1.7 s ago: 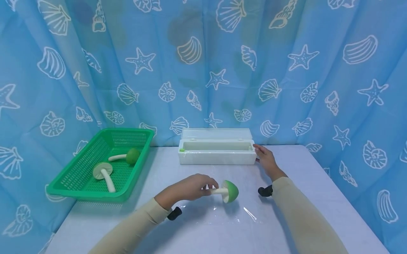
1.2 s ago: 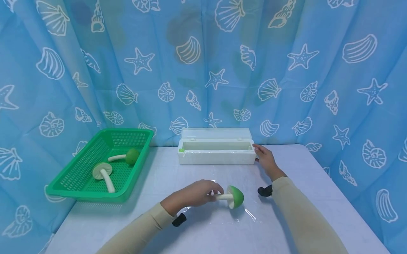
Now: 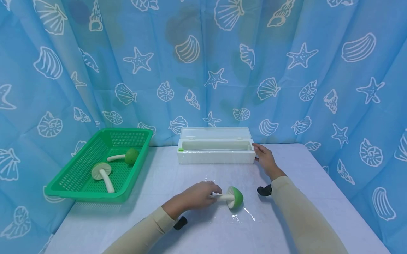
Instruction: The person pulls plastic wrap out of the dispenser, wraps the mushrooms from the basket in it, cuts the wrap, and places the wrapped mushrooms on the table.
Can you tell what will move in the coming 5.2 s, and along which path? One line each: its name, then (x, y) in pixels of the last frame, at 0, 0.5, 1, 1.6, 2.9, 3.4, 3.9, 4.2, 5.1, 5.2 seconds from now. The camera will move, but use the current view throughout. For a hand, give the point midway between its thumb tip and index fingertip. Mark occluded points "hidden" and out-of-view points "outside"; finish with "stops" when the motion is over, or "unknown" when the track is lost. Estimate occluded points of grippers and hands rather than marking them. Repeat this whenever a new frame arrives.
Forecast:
green-capped mushroom with white stem: (229, 198) (227, 197) (227, 197) (227, 197) (227, 197) (227, 197) (227, 197) (227, 189) (226, 186) (226, 186)
sheet of clear plastic wrap: (218, 192) (218, 192) (218, 192) (218, 193) (218, 188) (217, 186) (216, 183) (216, 182) (216, 179) (216, 178)
left hand: (221, 194) (203, 190) (190, 212) (188, 218) (188, 200) (188, 194) (189, 186) (190, 189) stops
right hand: (255, 145) (261, 149) (258, 183) (254, 218) (254, 204) (252, 196) (251, 184) (248, 185) (243, 185) (243, 182)

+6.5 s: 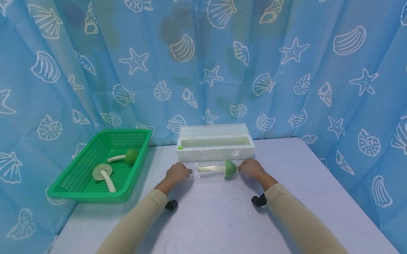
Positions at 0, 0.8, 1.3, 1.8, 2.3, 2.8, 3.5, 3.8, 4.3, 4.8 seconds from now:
green-capped mushroom with white stem: (223, 169) (220, 163) (221, 165) (221, 164) (221, 163) (221, 164) (222, 164) (220, 165) (213, 162) (213, 162)
sheet of clear plastic wrap: (215, 167) (213, 162) (216, 164) (215, 165) (215, 162) (215, 163) (217, 163) (216, 163) (210, 166) (196, 160)
left hand: (193, 173) (191, 169) (191, 164) (190, 165) (194, 168) (193, 167) (192, 168) (192, 167) (184, 159) (188, 146)
right hand: (243, 168) (240, 160) (245, 159) (241, 162) (240, 163) (240, 162) (242, 164) (242, 162) (247, 147) (219, 139)

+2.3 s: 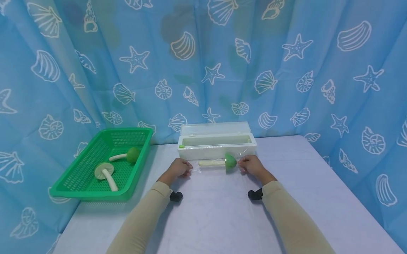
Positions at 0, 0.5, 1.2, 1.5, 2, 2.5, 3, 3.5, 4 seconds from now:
green-capped mushroom with white stem: (223, 162) (222, 164) (223, 164) (221, 164) (214, 161) stops
sheet of clear plastic wrap: (216, 162) (216, 163) (218, 164) (217, 163) (210, 167) (197, 161) stops
left hand: (195, 167) (195, 166) (193, 167) (193, 166) (185, 158) (190, 145) stops
right hand: (241, 162) (241, 161) (243, 162) (244, 160) (249, 145) (221, 138) (194, 143) (187, 147) (189, 146)

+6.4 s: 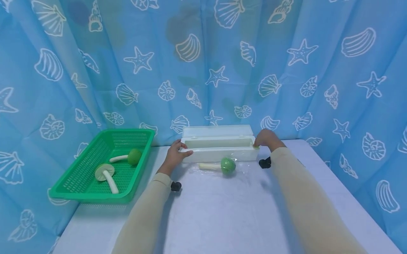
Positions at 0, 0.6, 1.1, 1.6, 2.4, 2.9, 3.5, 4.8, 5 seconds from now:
green-capped mushroom with white stem: (221, 167) (221, 167) (221, 167) (228, 172) (230, 165) (232, 170) (240, 160) (233, 149) (245, 143)
sheet of clear plastic wrap: (218, 166) (218, 166) (230, 171) (222, 172) (228, 167) (230, 172) (244, 163) (234, 146) (247, 139)
left hand: (193, 150) (195, 148) (199, 154) (201, 155) (216, 178) (212, 169) (214, 158) (219, 166) (223, 164)
right hand: (256, 143) (249, 148) (244, 148) (229, 154) (229, 155) (230, 156) (243, 133) (232, 146) (239, 145)

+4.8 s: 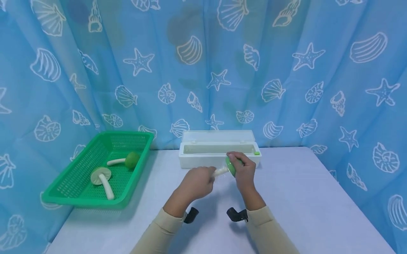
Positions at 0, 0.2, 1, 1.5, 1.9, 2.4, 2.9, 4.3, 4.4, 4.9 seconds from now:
green-capped mushroom with white stem: (226, 168) (231, 167) (236, 168) (239, 164) (240, 165) (238, 165) (234, 170) (231, 168) (230, 169) (236, 166)
sheet of clear plastic wrap: (224, 169) (229, 167) (232, 166) (236, 164) (236, 166) (233, 166) (230, 171) (229, 168) (229, 168) (233, 166)
right hand: (233, 152) (239, 151) (244, 150) (246, 143) (249, 147) (249, 147) (243, 153) (242, 146) (242, 146) (250, 143)

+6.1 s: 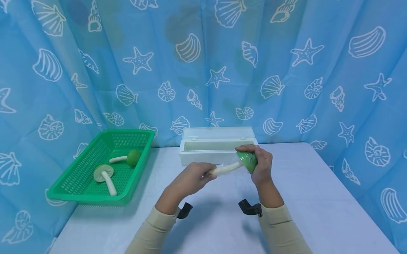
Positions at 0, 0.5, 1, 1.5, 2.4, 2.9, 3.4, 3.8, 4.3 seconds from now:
green-capped mushroom with white stem: (239, 164) (223, 140) (227, 144) (251, 151) (282, 156) (303, 163) (317, 172) (320, 179) (319, 179)
sheet of clear plastic wrap: (237, 164) (222, 141) (227, 145) (251, 151) (282, 156) (303, 163) (318, 173) (321, 179) (320, 179)
left hand: (220, 173) (217, 159) (224, 169) (195, 155) (188, 146) stops
right hand: (250, 145) (232, 150) (228, 155) (252, 160) (286, 164) (308, 170) (324, 179) (330, 185) (329, 184)

